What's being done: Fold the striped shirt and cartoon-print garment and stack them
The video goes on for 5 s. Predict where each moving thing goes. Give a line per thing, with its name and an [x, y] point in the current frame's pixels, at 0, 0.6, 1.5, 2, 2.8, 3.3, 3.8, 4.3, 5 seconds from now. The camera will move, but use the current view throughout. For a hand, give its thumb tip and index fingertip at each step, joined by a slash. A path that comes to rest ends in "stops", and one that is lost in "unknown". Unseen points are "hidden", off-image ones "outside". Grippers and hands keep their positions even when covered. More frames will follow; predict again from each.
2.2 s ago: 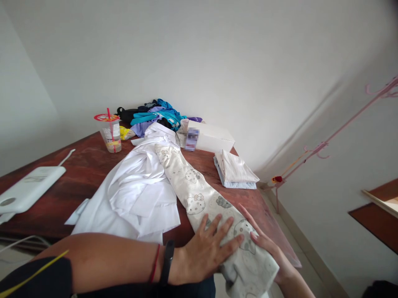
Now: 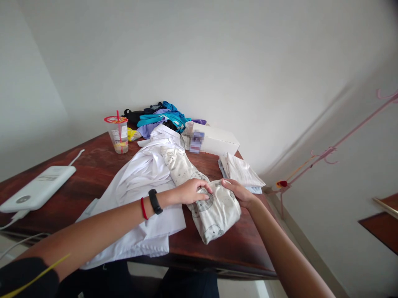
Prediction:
cream cartoon-print garment: [205, 197] [200, 197] [199, 197] [199, 193] [218, 209] [206, 204] [206, 205] [207, 209] [204, 209]
left hand: [209, 199]/[213, 195] [196, 187]/[202, 187] [192, 213]/[209, 199] [191, 199]/[202, 185] [205, 208]/[219, 216] [195, 182]/[196, 181] [195, 180]/[186, 162] [199, 184]/[204, 176] [211, 206]/[218, 187]
right hand: [220, 182]/[217, 188] [206, 176]/[209, 181] [229, 195]/[221, 184] [225, 210]/[212, 194] [235, 225]/[231, 211] [214, 188]/[211, 189] [216, 187]/[219, 177] [216, 190]/[214, 182] [199, 193]/[202, 178]

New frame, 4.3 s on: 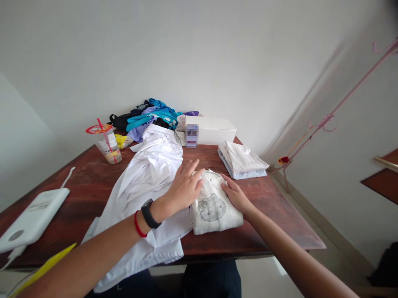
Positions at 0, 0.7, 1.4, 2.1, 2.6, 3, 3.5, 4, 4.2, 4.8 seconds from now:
left hand: [202, 180]/[205, 171] [219, 199]/[222, 179] [217, 196]/[222, 181] [217, 196]/[223, 180] [216, 198]/[223, 182] [215, 195]/[218, 182] stops
right hand: [221, 182]/[217, 173] [204, 190]/[204, 173] [203, 187]/[210, 172] unknown

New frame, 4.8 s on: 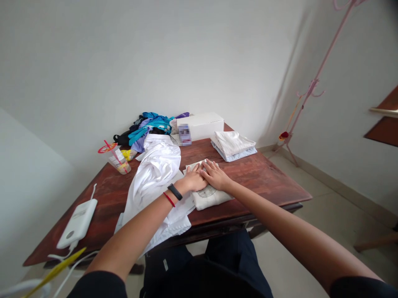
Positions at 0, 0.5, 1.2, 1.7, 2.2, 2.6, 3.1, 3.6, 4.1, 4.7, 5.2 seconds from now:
cream cartoon-print garment: [208, 187] [211, 186] [209, 184] [209, 184] [205, 175] [205, 175] [204, 175] [202, 174] [204, 170] [236, 125] [234, 130]
left hand: [210, 179]/[213, 167] [199, 170]/[192, 159] [197, 168]/[186, 158] [196, 168]/[188, 158] [191, 158]/[195, 160] [196, 165]/[200, 163] [194, 166]/[200, 160] [193, 164]/[198, 158] [193, 160]/[195, 156] [198, 163]/[200, 164] [199, 165]/[202, 169]
right hand: [199, 173]/[198, 164] [207, 157]/[209, 154] [207, 157]/[207, 154] [205, 164]/[207, 155] [207, 156]/[209, 144] [208, 155]/[210, 143] [207, 156]/[209, 144] [207, 164]/[204, 165] [207, 157]/[205, 155] [235, 115]/[232, 123] unknown

